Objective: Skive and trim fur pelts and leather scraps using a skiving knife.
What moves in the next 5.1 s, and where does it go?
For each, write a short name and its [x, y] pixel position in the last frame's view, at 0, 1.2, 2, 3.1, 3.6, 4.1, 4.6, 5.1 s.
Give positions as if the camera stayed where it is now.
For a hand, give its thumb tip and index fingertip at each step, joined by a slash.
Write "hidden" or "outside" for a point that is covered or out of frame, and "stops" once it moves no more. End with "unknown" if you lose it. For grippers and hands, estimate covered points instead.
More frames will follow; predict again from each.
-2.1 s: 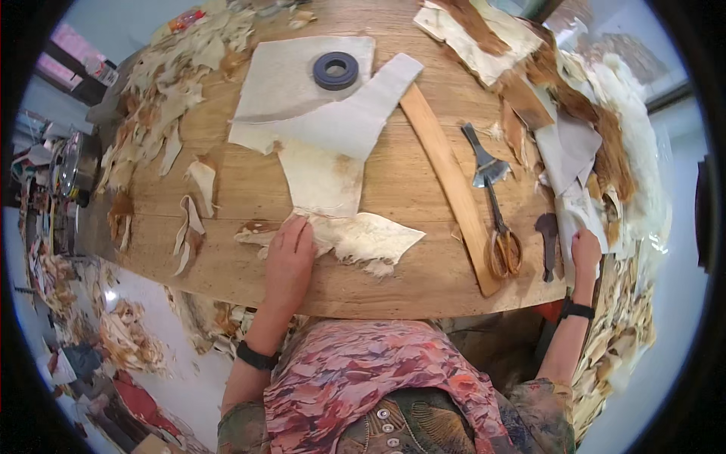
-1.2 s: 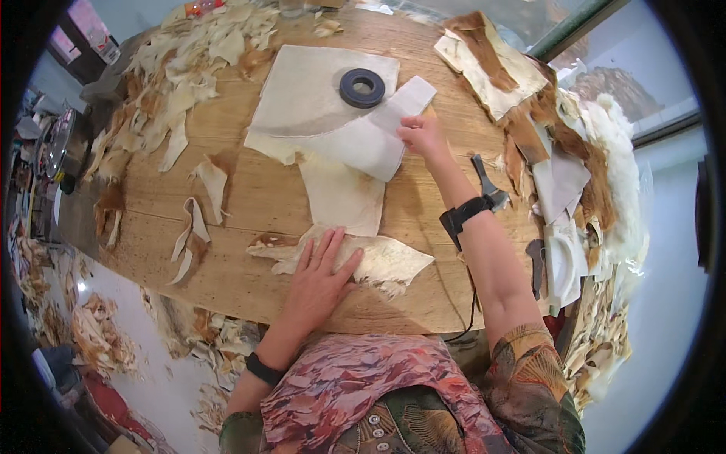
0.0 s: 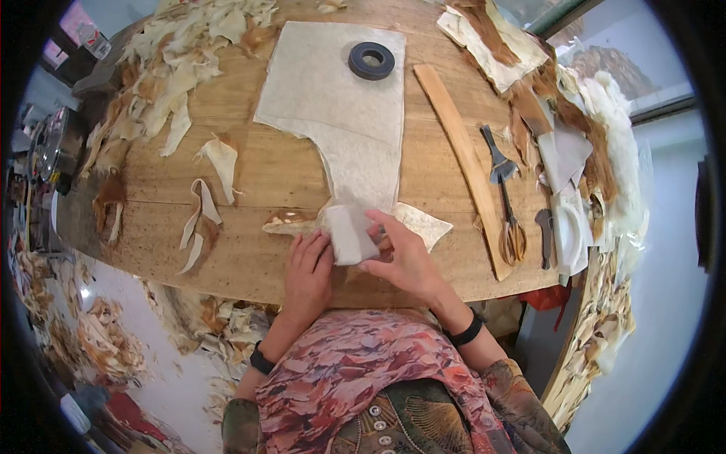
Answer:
fan-bladed skiving knife: [498, 159] [498, 159] [484, 142] [416, 206] [372, 208] [364, 215] [362, 216] [354, 200]
left hand: [328, 264]/[330, 246] [341, 262]/[350, 235] [333, 262]/[346, 237] [317, 221]/[317, 206] [328, 212]/[325, 202] stops
right hand: [362, 265]/[374, 214] [462, 219]/[460, 203] [486, 155]/[489, 156] [440, 188]/[414, 183] [359, 212]/[355, 199] [351, 220]/[347, 210] [348, 223]/[345, 211] [340, 205]/[340, 193]

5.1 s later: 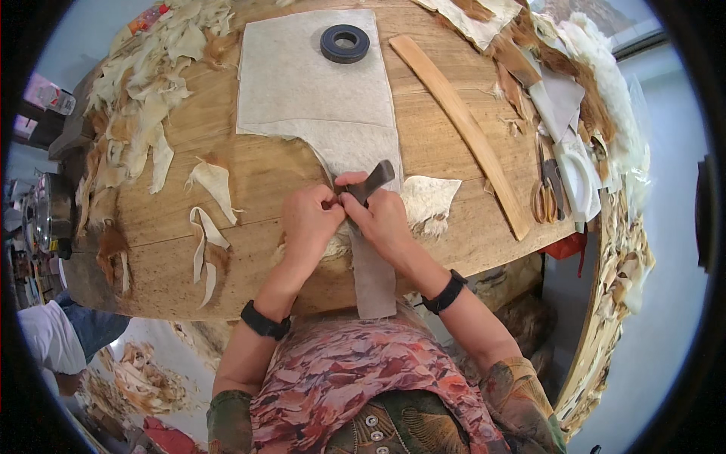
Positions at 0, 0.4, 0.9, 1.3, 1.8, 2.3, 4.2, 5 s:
fan-bladed skiving knife: [361, 191] [371, 220] [373, 221] [375, 220] [370, 224] [406, 229] [406, 196] [401, 192]
left hand: [336, 205]/[331, 203] [331, 207]/[330, 206] [335, 218]/[327, 219] [336, 225]/[329, 222] [356, 263]/[352, 259] [300, 218]/[292, 204] [398, 217]/[394, 204] [395, 212]/[392, 196]
right hand: [348, 199]/[344, 186] [359, 230]/[355, 218] [359, 231]/[356, 220] [358, 226]/[355, 211] [351, 232]/[347, 218] [386, 230]/[378, 222] [404, 193]/[404, 188] [405, 198]/[405, 191]

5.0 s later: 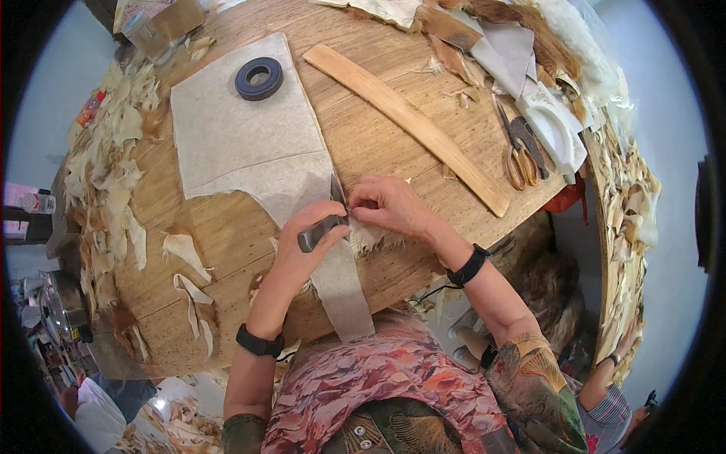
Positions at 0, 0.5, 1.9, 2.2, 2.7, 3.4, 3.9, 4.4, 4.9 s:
grey fabric pattern template: [261, 150] [261, 150] [261, 150] [261, 150] [261, 150] [259, 148] [284, 103] [282, 109] [278, 112]
black ring weight: [259, 78] [259, 78] [259, 78] [259, 78] [259, 78] [259, 78] [304, 45] stops
fan-bladed skiving knife: [326, 225] [323, 224] [329, 278] [365, 189] [435, 58] [419, 54] [419, 54] [426, 71] [443, 91]
triangular fur offcut: hidden hidden [380, 213] [380, 213] [380, 213] [380, 213] [380, 213] [380, 213] [409, 242]
left hand: [347, 232]/[342, 217] [346, 226]/[339, 213] [364, 263]/[363, 239] [377, 195]/[364, 162] [335, 268]/[327, 247] [340, 271]/[345, 242] [290, 264]/[282, 241] [291, 274]/[263, 262] [392, 273]/[389, 250]
right hand: [359, 213]/[358, 206] [360, 213]/[359, 208] [357, 275]/[327, 222] [366, 191]/[348, 151] [427, 81]/[434, 72] [274, 46]/[273, 43] [356, 12]/[357, 14] [432, 80]/[437, 72] [437, 98]/[453, 85]

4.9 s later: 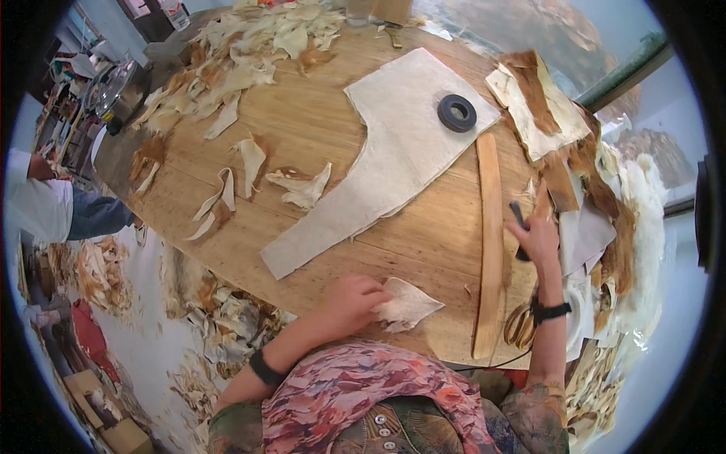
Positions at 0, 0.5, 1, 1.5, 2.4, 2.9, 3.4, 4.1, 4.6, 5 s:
grey fabric pattern template: [406, 141] [409, 140] [410, 130] [415, 125] stops
fan-bladed skiving knife: [520, 225] [496, 250] [460, 235] [402, 234] [420, 238] [368, 150] [344, 183] [346, 192] [380, 217] [502, 194]
long wooden ruler: [491, 244] [497, 253] [459, 192] [392, 220] [414, 241] stops
ragged brown and cream offcut: [302, 186] [302, 186] [302, 186] [306, 193] [307, 179] [316, 187] [312, 190] [315, 208] [276, 220] [322, 273]
left hand: [374, 315]/[387, 298] [318, 241]/[307, 223] [339, 150]/[339, 139] [298, 209]/[302, 197] [309, 209]/[312, 189] [313, 200]/[302, 168] [314, 210]/[303, 191] [307, 213]/[307, 209] [275, 226]/[272, 213] [308, 290]/[308, 270]
right hand: [512, 229]/[530, 229] [489, 250]/[512, 252] [470, 247]/[489, 226] [411, 254]/[432, 226] [427, 257]/[445, 235] [386, 139]/[373, 151] [344, 199]/[338, 192] [344, 207]/[345, 202] [375, 236]/[368, 227] [493, 199]/[501, 217]

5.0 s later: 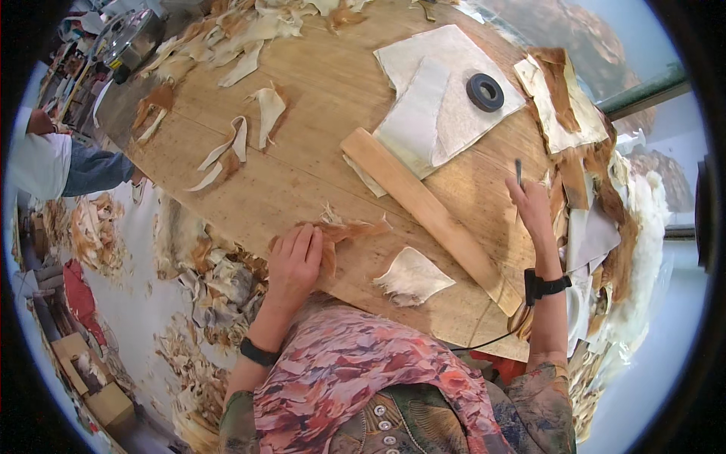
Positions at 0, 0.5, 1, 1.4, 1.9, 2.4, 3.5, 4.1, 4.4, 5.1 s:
fan-bladed skiving knife: [520, 176] [518, 198] [523, 215] stops
triangular fur offcut: [413, 276] [413, 276] [374, 241] [345, 202] [353, 196] [317, 216] [329, 230] [308, 214] [307, 212] [321, 210]
ragged brown and cream offcut: [331, 236] [210, 285] hidden hidden hidden hidden hidden hidden hidden hidden
left hand: [313, 254]/[316, 232] [227, 305]/[216, 283] [354, 259]/[355, 228] [265, 196]/[266, 174] [319, 237]/[333, 212] [321, 200]/[326, 198] [312, 229]/[310, 229] [312, 192]/[303, 180] [306, 188]/[298, 185] [324, 173]/[316, 168]
right hand: [509, 180]/[514, 200] [514, 209]/[526, 202] [397, 253]/[398, 235] [364, 256]/[367, 239] [345, 240]/[350, 236] [356, 202]/[349, 206] [365, 213]/[370, 219] [330, 199]/[334, 199] [330, 199]/[334, 201] [348, 210]/[354, 211]

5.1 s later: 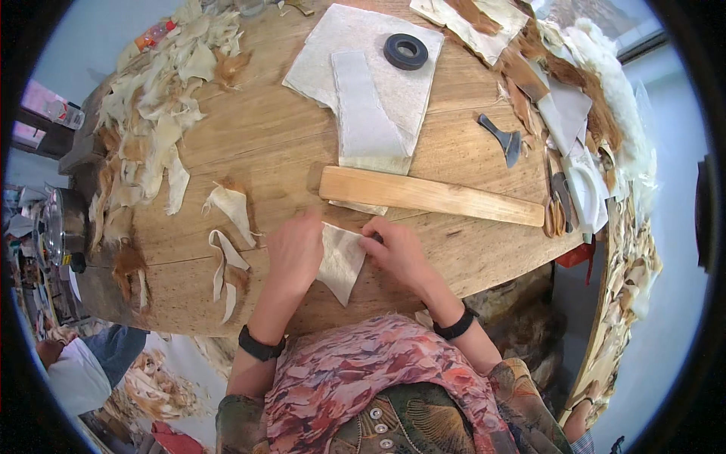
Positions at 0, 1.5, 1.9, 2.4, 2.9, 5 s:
grey fabric pattern template: [363, 82] [363, 82] [365, 81] [366, 95] [365, 109] [328, 86]
long wooden ruler: [433, 196] [464, 140] [469, 161] stops
triangular fur offcut: [341, 259] [352, 227] [351, 228] [363, 246] [363, 246] [265, 198]
thin looped pelt strip: [227, 274] [227, 274] [227, 274] [227, 274] [227, 274] [180, 326]
left hand: [321, 227]/[311, 227] [357, 258]/[366, 227] [358, 263]/[366, 228] [356, 269]/[360, 238] [308, 284]/[301, 257] [191, 352]/[183, 340]
right hand: [362, 242]/[367, 237] [453, 144]/[472, 135] [406, 129]/[413, 125] [373, 219]/[363, 212] [376, 230]/[360, 232] [281, 222]/[265, 206]

